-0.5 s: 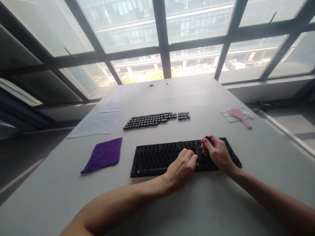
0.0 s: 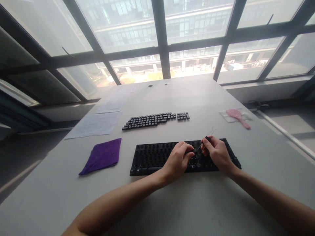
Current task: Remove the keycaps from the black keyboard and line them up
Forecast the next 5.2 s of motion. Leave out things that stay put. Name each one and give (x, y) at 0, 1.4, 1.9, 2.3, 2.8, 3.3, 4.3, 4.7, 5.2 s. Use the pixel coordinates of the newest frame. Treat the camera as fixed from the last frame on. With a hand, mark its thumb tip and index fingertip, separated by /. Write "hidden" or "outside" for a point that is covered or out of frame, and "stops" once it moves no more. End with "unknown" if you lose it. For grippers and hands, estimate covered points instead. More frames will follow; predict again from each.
wire keycap puller with black handle: (206, 140) (206, 140) (214, 134) (232, 137) (227, 142) (211, 145) (216, 150) (216, 150) (218, 146)
small black keycap: (193, 151) (163, 124) hidden hidden hidden hidden hidden hidden hidden
small black keycap: hidden hidden hidden hidden hidden (204, 159) (207, 158) (207, 156) (210, 154)
left hand: (193, 154)/(194, 152) (163, 124)/(162, 125) (174, 129)/(175, 127) (205, 166)/(201, 163) (207, 171)/(205, 160) (205, 167)/(203, 158) (206, 163)/(207, 160) (208, 163)/(207, 157) (207, 161)/(213, 157)
right hand: (203, 139)/(203, 145) (202, 140)/(202, 145) (211, 134)/(209, 138) (228, 137)/(227, 141) (223, 141)/(221, 145) (208, 148)/(206, 151) (211, 154)/(209, 156) (211, 152)/(209, 152) (213, 148)/(212, 152)

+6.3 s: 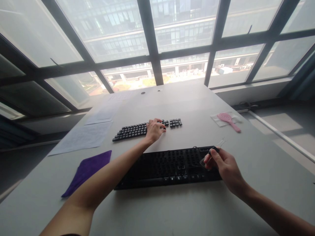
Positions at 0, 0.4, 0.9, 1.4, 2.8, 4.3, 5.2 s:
wire keycap puller with black handle: (214, 150) (214, 150) (214, 149) (212, 153) (221, 156) (230, 152) (216, 158)
small black keycap: hidden hidden hidden (208, 167) (215, 164) (172, 128) (173, 128)
left hand: (166, 130)/(165, 129) (165, 130)/(165, 127) (199, 166)/(201, 161) (211, 176)/(211, 165) (212, 172)/(215, 170) (173, 129)/(173, 127) (214, 175)/(211, 168)
right hand: (211, 149)/(208, 160) (212, 150)/(209, 161) (211, 155)/(211, 156) (211, 158)/(210, 161) (216, 159)/(215, 159) (225, 154)/(222, 159) (214, 163)/(215, 166)

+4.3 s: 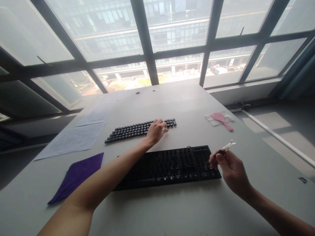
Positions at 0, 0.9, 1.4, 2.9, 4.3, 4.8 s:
wire keycap puller with black handle: (221, 152) (208, 158) (213, 156) (213, 157) (215, 154) (218, 153)
left hand: (167, 129)/(167, 128) (207, 175)/(203, 168) (207, 172)/(206, 169) (206, 172)/(206, 169) (208, 172)/(212, 167) (207, 171)/(214, 168)
right hand: (217, 154)/(214, 159) (207, 163)/(207, 166) (211, 159)/(210, 163) (210, 160)/(209, 163) (211, 157)/(212, 161) (214, 156)/(214, 160)

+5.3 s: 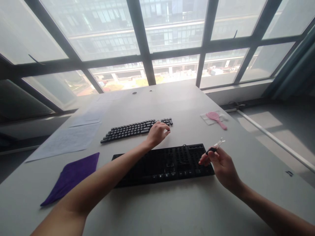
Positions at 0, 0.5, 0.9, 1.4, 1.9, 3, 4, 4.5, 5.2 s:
wire keycap puller with black handle: (213, 150) (213, 150) (214, 149) (212, 147) (209, 150) (210, 154) (213, 150) (214, 147) (217, 145)
small black keycap: hidden hidden hidden hidden hidden (205, 163) (207, 156) (208, 156) (171, 128)
left hand: (169, 131)/(169, 132) (167, 129)/(167, 129) (168, 128)/(167, 125) (203, 171)/(203, 162) (204, 172)/(204, 162) (207, 169)/(204, 166) (207, 166)/(210, 162) (208, 166)/(213, 162) (172, 129)/(172, 130)
right hand: (209, 152)/(207, 156) (209, 152)/(208, 156) (211, 152)/(208, 155) (208, 152)/(209, 157) (206, 155)/(207, 160) (207, 157)/(207, 160) (210, 153)/(208, 154) (211, 148)/(212, 154) (215, 146)/(212, 153)

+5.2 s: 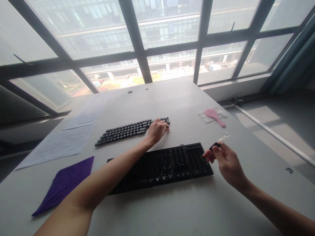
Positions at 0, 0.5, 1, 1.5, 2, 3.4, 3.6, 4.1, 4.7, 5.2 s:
wire keycap puller with black handle: (216, 146) (218, 145) (216, 145) (211, 162) (209, 161) (179, 125) (176, 124) (174, 123) (179, 116) (152, 137)
long black keycap: hidden hidden (209, 169) (209, 169) (208, 168) (173, 129) (172, 128) stops
left hand: (169, 129)/(169, 129) (168, 127)/(168, 125) (193, 172)/(193, 170) (193, 180)/(205, 175) (194, 180)/(202, 176) (193, 180)/(200, 174) (193, 179)/(200, 174) (193, 179)/(199, 175) (195, 171)/(201, 164) (109, 172)/(117, 167)
right hand: (213, 146)/(210, 153) (215, 146)/(211, 152) (213, 149)/(214, 147) (204, 163)/(214, 172) (205, 163)/(211, 171) (174, 132)/(178, 132) (172, 131)/(175, 131) (169, 130)/(173, 130) (176, 120)/(177, 123) unknown

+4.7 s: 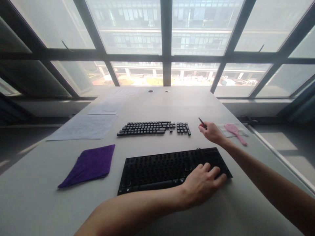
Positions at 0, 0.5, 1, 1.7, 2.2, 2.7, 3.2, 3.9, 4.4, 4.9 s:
wire keycap puller with black handle: (203, 124) (177, 139) (136, 163) (124, 172) (123, 177) (117, 188) (115, 202) (123, 184) (126, 177) (127, 169)
small black keycap: hidden hidden (115, 202) (115, 202) (115, 202) hidden hidden (111, 202) (110, 192) (112, 187)
left hand: (219, 183)/(225, 177) (138, 163)/(145, 160) (122, 208)/(126, 194) (121, 207)/(119, 191) (121, 207)/(122, 193) (119, 211)/(119, 199) (122, 212)/(122, 199) (121, 206)/(121, 201) (120, 192)/(120, 183) (120, 189)/(121, 178)

